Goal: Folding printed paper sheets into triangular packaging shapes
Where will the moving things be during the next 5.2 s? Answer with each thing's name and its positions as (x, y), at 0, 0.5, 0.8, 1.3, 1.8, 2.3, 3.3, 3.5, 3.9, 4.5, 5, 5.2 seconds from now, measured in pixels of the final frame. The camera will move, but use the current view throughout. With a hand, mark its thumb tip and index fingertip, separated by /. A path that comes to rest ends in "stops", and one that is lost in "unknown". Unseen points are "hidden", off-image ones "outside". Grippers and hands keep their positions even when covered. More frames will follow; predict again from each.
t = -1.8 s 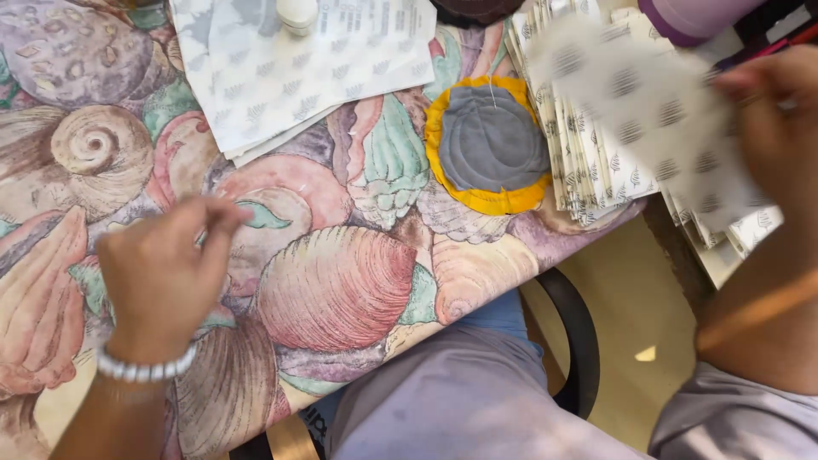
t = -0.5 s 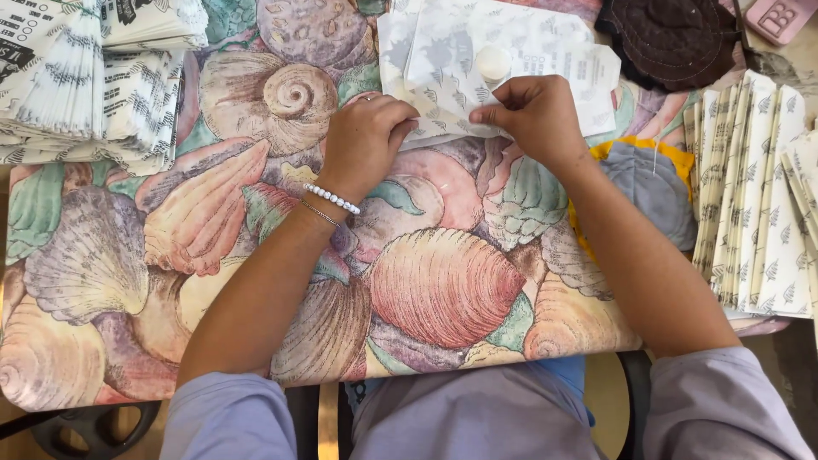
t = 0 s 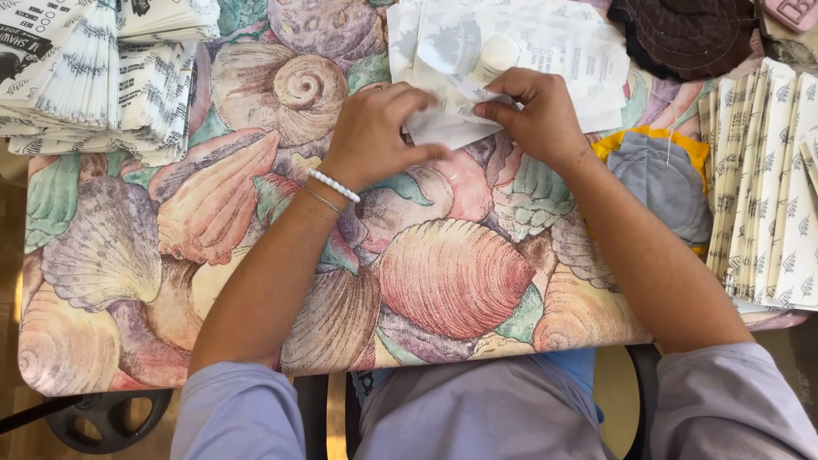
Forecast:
white printed paper sheets: (492, 70) (490, 69) (489, 62) (462, 63) (441, 110) (407, 120) (437, 111) (428, 111) (437, 107) (428, 98) (419, 95) (416, 112)
small white bottle: (497, 56) (497, 56) (497, 56) (497, 56) (448, 80) (481, 64) hidden hidden hidden hidden hidden hidden
left hand: (453, 155)/(434, 89) (440, 183)/(434, 120) (437, 133)/(431, 133) (328, 51)/(373, 90) (365, 101)/(367, 110) (310, 120)/(308, 130) (326, 131)/(317, 102) (317, 129)/(306, 98) (320, 142)/(297, 107) (312, 138)/(293, 104) (316, 135)/(286, 103) (309, 135)/(305, 110)
right hand: (475, 109)/(483, 103) (502, 84)/(507, 41) (500, 88)/(498, 47) (449, 116)/(444, 115) (474, 85)/(464, 73) (472, 57)/(467, 32) (508, 117)/(523, 72) (510, 135)/(530, 54) (516, 127)/(549, 50) (507, 127)/(526, 72) (501, 126)/(522, 85) (505, 128)/(519, 98)

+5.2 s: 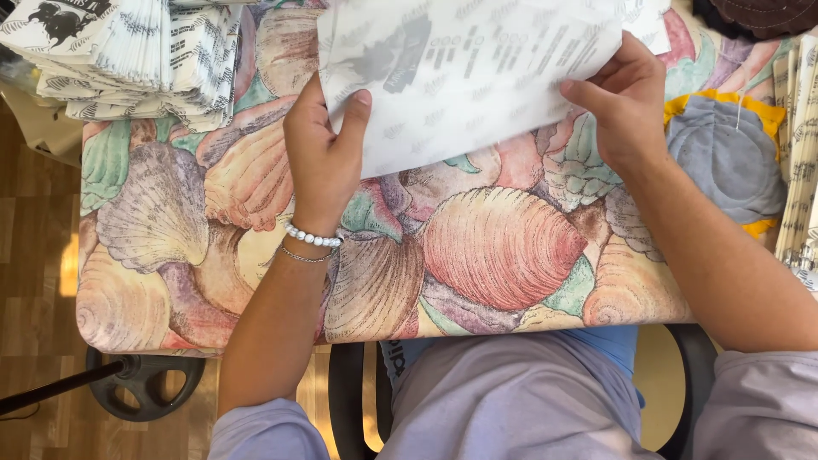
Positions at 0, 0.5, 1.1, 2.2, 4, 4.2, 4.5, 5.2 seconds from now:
white printed paper sheets: (467, 74) (483, 61) (475, 83) (484, 62) (480, 60) (473, 67) (464, 67) (488, 240)
left hand: (366, 90)/(362, 64) (369, 90)/(369, 67) (368, 90)/(366, 72) (395, 102)/(397, 85) (411, 110)/(404, 109) (409, 112)/(403, 110) (410, 114)/(405, 116) (417, 187)/(417, 158)
right hand: (562, 90)/(580, 55) (565, 91)/(592, 21) (574, 88)/(599, 16) (572, 76)/(579, 42) (591, 44)/outside (519, 17)/(552, 1) outside (462, 168)/(466, 161)

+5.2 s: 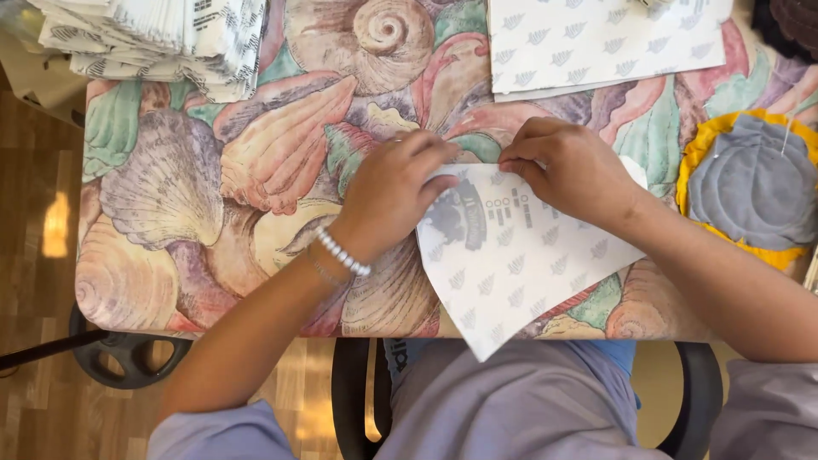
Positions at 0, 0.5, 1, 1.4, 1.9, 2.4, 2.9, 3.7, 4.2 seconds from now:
left hand: (455, 181)/(458, 151) (435, 170)/(428, 180) (424, 180)/(435, 172) (433, 179)/(429, 180) (402, 181)/(383, 193) (449, 199)/(462, 183) (447, 221)/(465, 175) (449, 216)/(477, 172) (459, 215)/(488, 172)
right hand: (502, 164)/(506, 158) (511, 169)/(510, 172) (507, 179)/(494, 173) (520, 177)/(469, 171) (516, 178)/(465, 171) (507, 179)/(482, 181) (608, 162)/(543, 159) (594, 182)/(528, 171) (592, 187)/(531, 172)

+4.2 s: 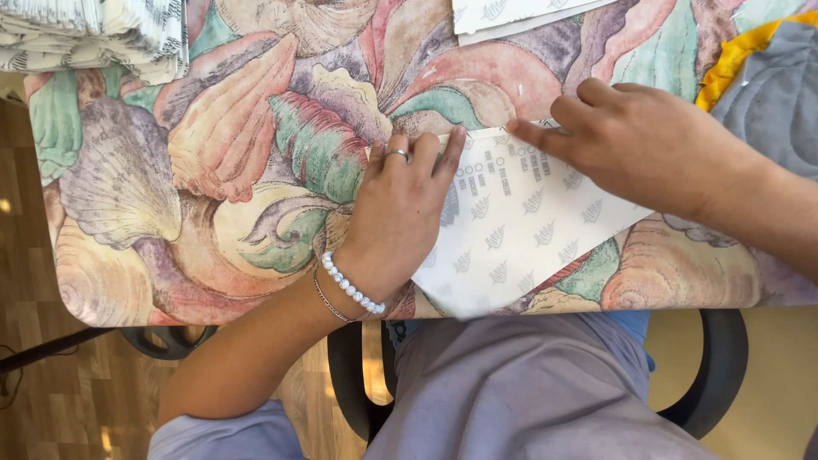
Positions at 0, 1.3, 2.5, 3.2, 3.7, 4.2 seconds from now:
white printed paper sheets: (521, 211) (533, 197) (501, 217) (513, 204) (525, 207) (566, 140)
left hand: (432, 182)/(461, 129) (481, 186)/(483, 124) (443, 187)/(455, 132) (440, 192)/(446, 128) (460, 175)/(448, 145) (486, 129)/(475, 124)
right hand: (588, 134)/(514, 123) (628, 117)/(614, 114) (500, 144)/(491, 140) (551, 146)/(528, 129) (647, 138)/(621, 107) (695, 81)/outside

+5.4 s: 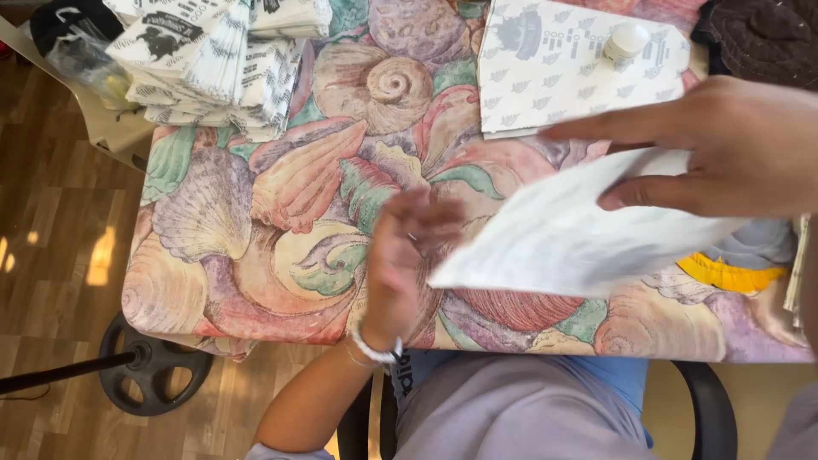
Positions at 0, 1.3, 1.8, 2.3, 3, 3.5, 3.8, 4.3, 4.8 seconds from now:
white printed paper sheets: (588, 230) (550, 228) (555, 234) stops
left hand: (390, 282)/(426, 191) (445, 241)/(456, 235) (456, 281)/(462, 271) (455, 284)/(460, 274) (452, 278)/(457, 276) (448, 289)/(465, 277) (452, 290)/(467, 275) (461, 281)/(468, 275) (443, 280)/(468, 271)
right hand: (611, 198)/(546, 137) (485, 302)/(480, 286) (493, 300)/(489, 291) (501, 276)/(497, 277) (540, 280)/(525, 271) (576, 271)/(559, 265) (534, 279)/(524, 269) (585, 269)/(566, 261) (606, 267)/(588, 258)

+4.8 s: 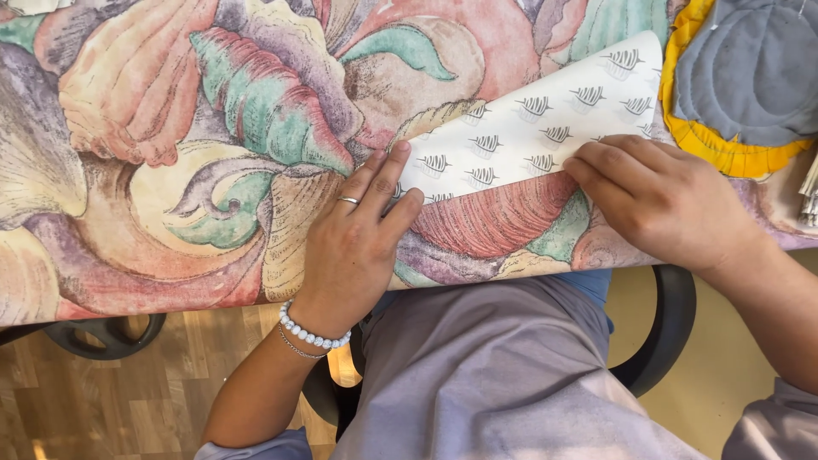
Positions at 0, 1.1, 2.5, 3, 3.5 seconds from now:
white printed paper sheets: (527, 134) (496, 137) (531, 129) (523, 128) (524, 128)
left hand: (382, 212)/(414, 196) (393, 214)/(410, 187) (437, 191)/(470, 156) (434, 192)/(475, 143) (432, 197)/(488, 160)
right hand: (596, 169)/(572, 158) (519, 117)/(492, 106) (631, 156)/(615, 149) (573, 155)/(558, 124) (617, 56)/(622, 33)

